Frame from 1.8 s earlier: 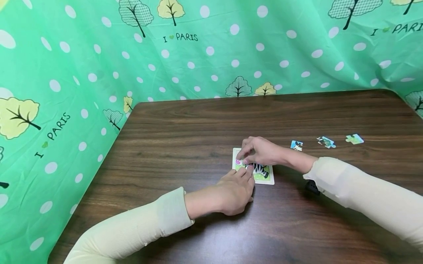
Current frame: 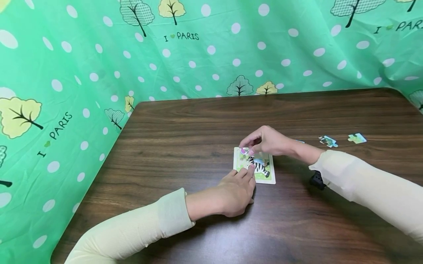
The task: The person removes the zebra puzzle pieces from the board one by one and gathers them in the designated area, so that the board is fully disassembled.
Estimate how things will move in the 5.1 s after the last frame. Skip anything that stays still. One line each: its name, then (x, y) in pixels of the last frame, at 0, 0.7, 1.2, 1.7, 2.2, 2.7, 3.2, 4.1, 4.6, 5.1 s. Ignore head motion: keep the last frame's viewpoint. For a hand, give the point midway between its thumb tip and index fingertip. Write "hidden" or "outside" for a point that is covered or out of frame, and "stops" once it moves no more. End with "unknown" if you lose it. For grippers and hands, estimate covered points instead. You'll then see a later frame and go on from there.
pink and green puzzle piece: (247, 152) (292, 153) (306, 163) stops
right hand: (252, 152) (299, 150) (312, 162) (311, 160) (287, 152) (259, 161) stops

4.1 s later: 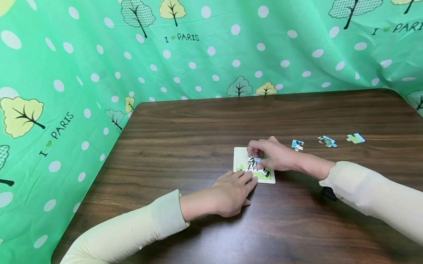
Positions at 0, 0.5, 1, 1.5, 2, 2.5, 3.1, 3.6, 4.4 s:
black and white striped puzzle piece: (253, 162) (253, 162) (253, 162) (253, 162) (255, 161) (284, 150) (333, 157) (332, 159) hidden
right hand: (260, 163) (259, 164) (259, 164) (259, 165) (261, 163) (291, 150) (340, 157) (339, 159) (278, 155)

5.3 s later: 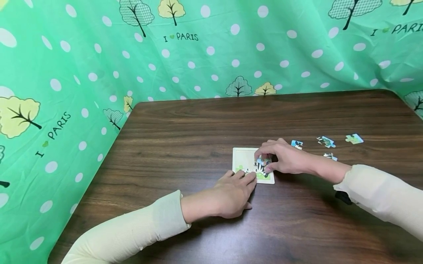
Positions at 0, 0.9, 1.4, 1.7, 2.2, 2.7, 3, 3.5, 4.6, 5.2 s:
blue and green striped puzzle piece: (262, 164) (272, 158) (318, 150) (339, 152) (355, 158) stops
right hand: (267, 167) (279, 160) (324, 151) (347, 154) (363, 161) (358, 157) (338, 150) (287, 153) (246, 170) (248, 170)

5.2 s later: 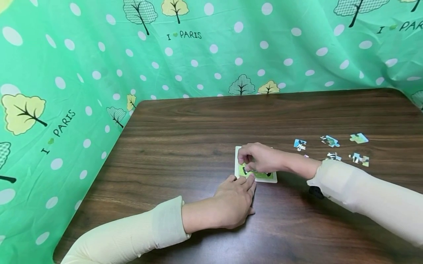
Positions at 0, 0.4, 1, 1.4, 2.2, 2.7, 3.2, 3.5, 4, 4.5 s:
green corner puzzle piece: (243, 169) (243, 170) (256, 160) (291, 163) (313, 180) stops
right hand: (252, 169) (249, 169) (262, 158) (298, 160) (317, 177) (307, 171) (279, 165) (267, 162) (259, 167) (256, 173)

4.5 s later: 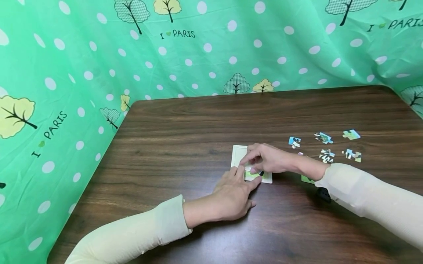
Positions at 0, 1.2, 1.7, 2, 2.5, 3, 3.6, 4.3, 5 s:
green edge puzzle piece: (251, 174) (252, 171) (252, 171) (251, 173) (252, 171) (251, 172) (251, 171) (310, 164) (334, 173)
right hand: (252, 171) (255, 167) (254, 166) (253, 171) (254, 168) (253, 168) (253, 167) (314, 159) (336, 169)

